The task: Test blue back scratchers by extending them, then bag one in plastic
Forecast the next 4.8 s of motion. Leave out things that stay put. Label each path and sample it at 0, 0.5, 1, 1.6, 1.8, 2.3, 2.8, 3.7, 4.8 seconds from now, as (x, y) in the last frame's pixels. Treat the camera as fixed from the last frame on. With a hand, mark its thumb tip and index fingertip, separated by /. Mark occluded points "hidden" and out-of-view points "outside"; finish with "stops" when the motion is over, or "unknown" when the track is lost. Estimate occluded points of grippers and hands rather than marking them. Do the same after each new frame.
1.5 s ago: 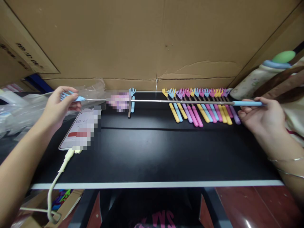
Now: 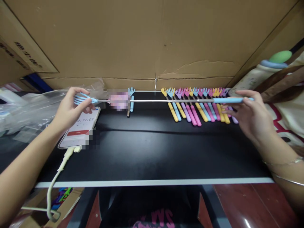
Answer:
blue telescopic back scratcher: (163, 101) (154, 101) (156, 109) (159, 114) (162, 114) (166, 114) (167, 118) stops
left hand: (92, 101)/(86, 94) (95, 106)/(83, 92) (104, 110)/(100, 100) (113, 114)/(111, 106) (120, 116)/(119, 107) (128, 116)/(127, 109) (139, 120)/(137, 114) (137, 122)/(139, 112) (141, 118)/(141, 112)
right hand: (237, 101)/(238, 94) (228, 103)/(226, 102) (216, 110)/(208, 107) (208, 119)/(198, 117) (205, 119)/(194, 118) (204, 118)/(195, 116) (193, 123)/(183, 123) (192, 122)/(185, 122) (190, 123)/(188, 119)

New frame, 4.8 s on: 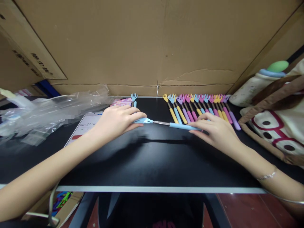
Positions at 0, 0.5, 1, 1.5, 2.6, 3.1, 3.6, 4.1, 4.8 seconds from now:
blue telescopic back scratcher: (167, 124) (165, 118) (166, 123) (167, 121) (167, 126) stops
left hand: (143, 123)/(143, 117) (143, 122)/(140, 115) (143, 128)/(141, 125) (143, 127)/(144, 121) (142, 127)/(144, 122) (142, 134)/(143, 123) (140, 132)/(142, 122) (141, 131)/(141, 123) (141, 125)/(143, 121)
right hand: (191, 129)/(189, 125) (187, 119)/(185, 116) (188, 123)/(186, 119) (187, 123)/(185, 121) (187, 123)/(194, 134) (186, 126)/(189, 130) (185, 128)/(190, 126) (186, 126)/(191, 125) (186, 127)/(186, 127)

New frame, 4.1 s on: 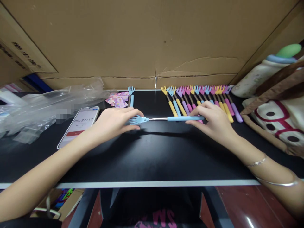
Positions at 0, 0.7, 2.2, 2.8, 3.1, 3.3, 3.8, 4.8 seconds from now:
blue telescopic back scratcher: (167, 118) (165, 118) (169, 123) (166, 125) (168, 120) (171, 112) (174, 101) (168, 99)
left hand: (139, 126)/(139, 117) (139, 119)/(141, 115) (145, 124)/(147, 121) (152, 127)/(145, 127) (150, 122)/(142, 123) (133, 112)/(125, 116) (102, 98)/(93, 102) (83, 94)/(74, 100)
right hand: (187, 119)/(191, 118) (187, 121)/(186, 120) (179, 124)/(178, 120) (165, 124)/(168, 124) (173, 120)/(176, 120) (197, 112)/(199, 113) (236, 105)/(235, 101) (244, 100)/(245, 99)

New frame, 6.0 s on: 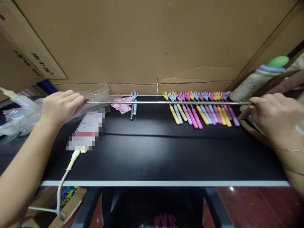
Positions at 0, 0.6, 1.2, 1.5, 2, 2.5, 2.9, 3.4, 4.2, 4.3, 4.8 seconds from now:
blue telescopic back scratcher: (170, 103) (167, 103) (169, 109) (171, 113) (171, 116) (171, 119) (172, 117) (170, 113) (165, 113) (165, 113) (165, 118)
left hand: (87, 100)/(82, 103) (90, 102)/(90, 103) (115, 108)/(109, 110) (129, 114)/(124, 118) (140, 117)/(133, 120) (147, 118)/(141, 120) (150, 117)/(147, 117) (139, 115)/(138, 111) (138, 111)/(133, 110) (138, 113)/(133, 110) (144, 122)/(141, 116)
right hand: (245, 104)/(248, 104) (235, 106)/(236, 105) (215, 110)/(215, 110) (201, 114)/(199, 114) (189, 115)/(190, 119) (182, 119)/(184, 122) (181, 118)/(183, 119) (194, 114)/(196, 112) (192, 109)/(197, 113) (191, 110)/(196, 113) (187, 114)/(190, 119)

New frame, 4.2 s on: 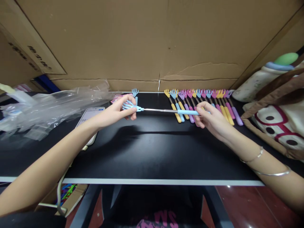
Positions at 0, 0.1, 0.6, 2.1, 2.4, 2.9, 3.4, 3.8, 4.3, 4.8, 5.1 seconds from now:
blue telescopic back scratcher: (167, 111) (168, 111) (168, 116) (169, 121) (169, 121) (169, 123) (170, 122) (171, 123) (171, 100) (171, 99) (168, 96)
left hand: (139, 109)/(134, 107) (139, 110)/(135, 107) (146, 120)/(143, 113) (147, 121)/(148, 118) (148, 123)/(147, 119) (149, 125)/(148, 120) (152, 123)/(151, 121) (155, 122)/(150, 121) (106, 100)/(105, 100) (94, 97)/(95, 98) (81, 92)/(87, 94)
right hand: (195, 107)/(200, 111) (195, 107)/(199, 111) (190, 112)/(193, 117) (184, 120)/(184, 125) (182, 121)/(183, 125) (181, 124)/(183, 124) (174, 123)/(171, 121) (174, 123)/(179, 123) (221, 103)/(233, 107) (236, 102)/(245, 106) (240, 99)/(253, 104)

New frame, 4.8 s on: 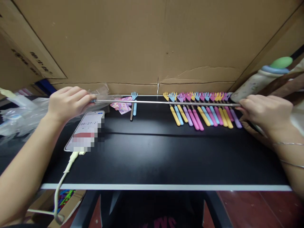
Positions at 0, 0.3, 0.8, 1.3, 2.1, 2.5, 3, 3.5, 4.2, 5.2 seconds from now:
blue telescopic back scratcher: (169, 103) (166, 99) (167, 99) (168, 102) (170, 102) (167, 102) (171, 111) (175, 108) (175, 109) (169, 108)
left hand: (93, 101)/(94, 102) (80, 97)/(86, 98) (80, 98)/(82, 97) (94, 102)/(94, 102) (88, 99)/(89, 99) (86, 97)/(88, 98) (115, 111)/(114, 110) (106, 102)/(108, 99) (106, 103)/(107, 104) (103, 102)/(102, 99)
right hand: (233, 105)/(243, 109) (238, 102)/(251, 107) (240, 104)/(252, 105) (236, 104)/(235, 101) (239, 105)/(253, 110) (235, 108)/(244, 112) (217, 114)/(222, 116) (221, 111)/(226, 111) (221, 110)/(226, 110) (221, 106)/(228, 112)

